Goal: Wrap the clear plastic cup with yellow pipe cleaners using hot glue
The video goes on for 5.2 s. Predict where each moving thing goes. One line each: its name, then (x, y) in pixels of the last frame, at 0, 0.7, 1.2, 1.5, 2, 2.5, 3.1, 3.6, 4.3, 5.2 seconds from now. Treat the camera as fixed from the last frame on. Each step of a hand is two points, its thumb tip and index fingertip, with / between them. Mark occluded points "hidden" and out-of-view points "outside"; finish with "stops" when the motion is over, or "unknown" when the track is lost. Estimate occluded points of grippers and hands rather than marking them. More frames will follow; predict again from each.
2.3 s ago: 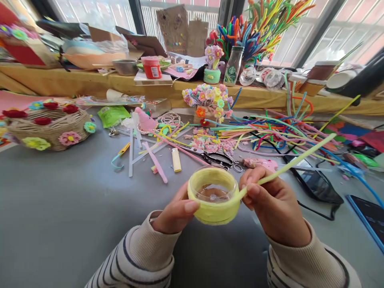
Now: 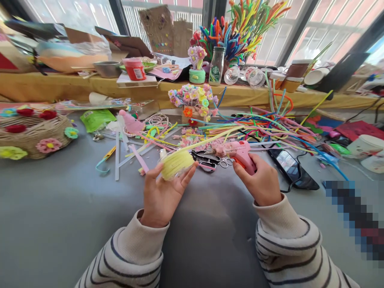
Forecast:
clear plastic cup wrapped in yellow pipe cleaner: (177, 165) (187, 171) (184, 176) (182, 178) stops
pink hot glue gun: (238, 151) (235, 153) (240, 151) (245, 156) stops
left hand: (166, 162)/(178, 153) (175, 167)/(191, 160) (177, 182)/(187, 160) (176, 189)/(186, 161) (177, 191)/(183, 162) (175, 190)/(183, 161) stops
right hand: (234, 161)/(241, 161) (229, 164)/(240, 160) (232, 167)/(243, 164) (236, 171)/(248, 172) (238, 171)/(252, 176) (236, 172)/(250, 180) (238, 170)/(253, 183) (239, 169)/(251, 179) (241, 170)/(252, 183) (238, 170)/(251, 178)

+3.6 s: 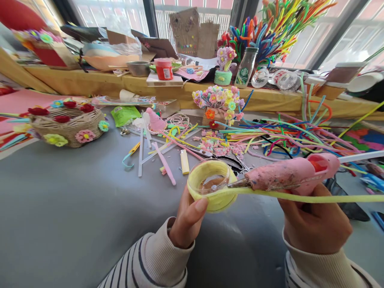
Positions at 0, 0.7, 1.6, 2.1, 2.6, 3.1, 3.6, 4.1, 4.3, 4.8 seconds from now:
clear plastic cup wrapped in yellow pipe cleaner: (212, 186) (211, 185) (212, 186) (212, 185) (212, 186) (212, 186) (212, 185) (212, 185) (211, 184) (162, 160)
pink hot glue gun: (298, 174) (301, 174) (298, 174) (300, 173) (300, 172) (302, 172) (303, 171) (303, 170) (300, 166) (292, 155)
left hand: (207, 197)/(214, 166) (206, 197)/(212, 167) (208, 198)/(214, 167) (206, 196)/(212, 168) (205, 196)/(210, 166) (206, 198)/(208, 164) (204, 197)/(209, 167) (205, 196)/(210, 165) (206, 194)/(213, 165) (141, 163)/(165, 144)
right hand: (276, 184)/(288, 197) (279, 186)/(290, 202) (276, 186)/(288, 195) (279, 183)/(291, 198) (280, 183)/(289, 195) (281, 183)/(288, 190) (281, 182)/(290, 194) (283, 181)/(291, 188) (282, 179)/(290, 187) (278, 166)/(291, 182)

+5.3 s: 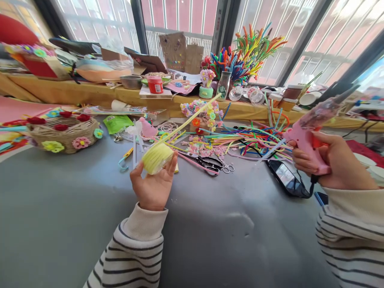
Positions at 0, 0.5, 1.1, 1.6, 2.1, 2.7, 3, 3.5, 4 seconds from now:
clear plastic cup wrapped in yellow pipe cleaner: (157, 158) (162, 160) (162, 160) (163, 161) (163, 160) (161, 160) (170, 163) (193, 176) (201, 183)
pink hot glue gun: (307, 133) (303, 129) (300, 126) (299, 126) (299, 126) (245, 177) (237, 184) (221, 183) (221, 183)
left hand: (143, 160)/(158, 148) (146, 160)/(162, 148) (148, 161)/(164, 149) (148, 161)/(163, 149) (149, 161)/(164, 149) (146, 160)/(161, 149) (155, 163)/(170, 153) (186, 180)/(197, 165) (191, 185)/(206, 166)
right hand: (306, 133)/(294, 147) (304, 129)/(299, 140) (300, 123)/(317, 137) (297, 124)/(316, 137) (298, 123)/(315, 137) (245, 184)/(254, 188) (238, 189)/(245, 184) (225, 172)/(223, 168) (226, 172)/(228, 175)

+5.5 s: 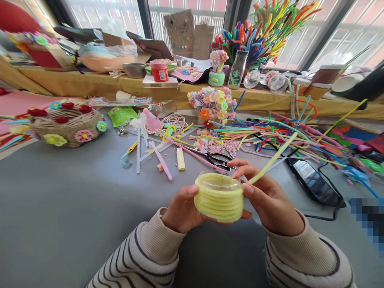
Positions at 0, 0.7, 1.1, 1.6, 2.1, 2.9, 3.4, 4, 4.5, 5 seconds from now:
clear plastic cup wrapped in yellow pipe cleaner: (219, 197) (227, 191) (221, 188) (220, 188) (219, 189) (215, 187) (215, 187) (215, 187) (216, 186) (212, 184)
left hand: (198, 186)/(231, 184) (205, 177)/(229, 174) (211, 183)/(228, 175) (217, 192)/(229, 173) (217, 191)/(227, 172) (209, 183)/(224, 173) (206, 183)/(223, 174) (210, 186)/(225, 173) (220, 186)/(225, 173) (217, 182)/(222, 170)
right hand: (242, 185)/(235, 180) (249, 180)/(245, 178) (236, 185)/(233, 181) (236, 186)/(233, 179) (234, 187)/(231, 180) (230, 188)/(227, 179) (229, 188)/(226, 180) (229, 187)/(226, 179) (228, 184)/(225, 174) (225, 187)/(223, 168)

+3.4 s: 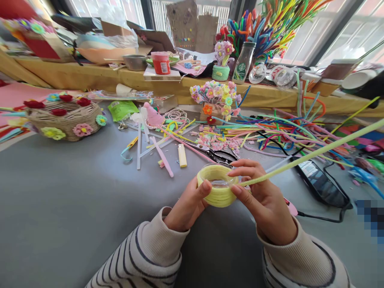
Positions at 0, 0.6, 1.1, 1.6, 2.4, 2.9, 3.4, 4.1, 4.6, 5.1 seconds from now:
clear plastic cup wrapped in yellow pipe cleaner: (218, 186) (219, 186) (220, 185) (215, 182) (259, 236) (278, 203) (273, 196) (272, 199) (272, 200) (275, 202)
pink hot glue gun: (291, 208) (291, 208) (291, 208) (291, 208) (259, 179) (255, 160) (256, 161) (251, 163) stops
left hand: (210, 181)/(227, 172) (214, 185)/(230, 171) (225, 185)/(230, 171) (221, 180)/(226, 168) (278, 254)/(270, 217) (299, 212)/(283, 185) (299, 216)/(278, 182) (299, 224)/(276, 185) (298, 224)/(281, 190) (304, 227)/(282, 190)
right hand: (233, 187)/(230, 178) (233, 186)/(230, 177) (233, 183)/(229, 173) (229, 185)/(227, 166) (273, 193)/(269, 188) (268, 182)/(265, 174) unknown

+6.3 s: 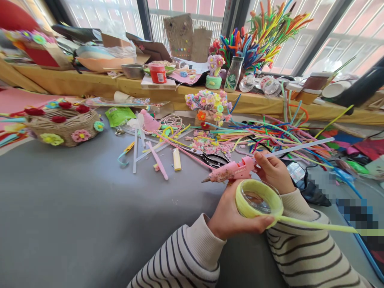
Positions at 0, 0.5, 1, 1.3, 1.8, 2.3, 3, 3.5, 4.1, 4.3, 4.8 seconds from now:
clear plastic cup wrapped in yellow pipe cleaner: (259, 203) (261, 204) (259, 204) (259, 204) (261, 206) (151, 185) (194, 174) (208, 182) (209, 179) (211, 176) (210, 175)
pink hot glue gun: (237, 170) (238, 170) (237, 171) (236, 171) (237, 172) (246, 168) (257, 163) (261, 161) (267, 161) (267, 161) (264, 161)
left hand: (278, 226)/(264, 195) (279, 230)/(265, 196) (277, 226)/(264, 196) (277, 224)/(263, 195) (284, 228)/(273, 200) (149, 176)/(160, 171) (193, 164)/(197, 164) (199, 169)/(218, 176) (197, 166)/(217, 170) (197, 164)/(215, 165) (196, 165)/(213, 163)
right hand: (256, 154)/(257, 162) (262, 157)/(257, 159) (257, 158)/(255, 161) (256, 158)/(254, 161) (244, 173)/(237, 178) unknown

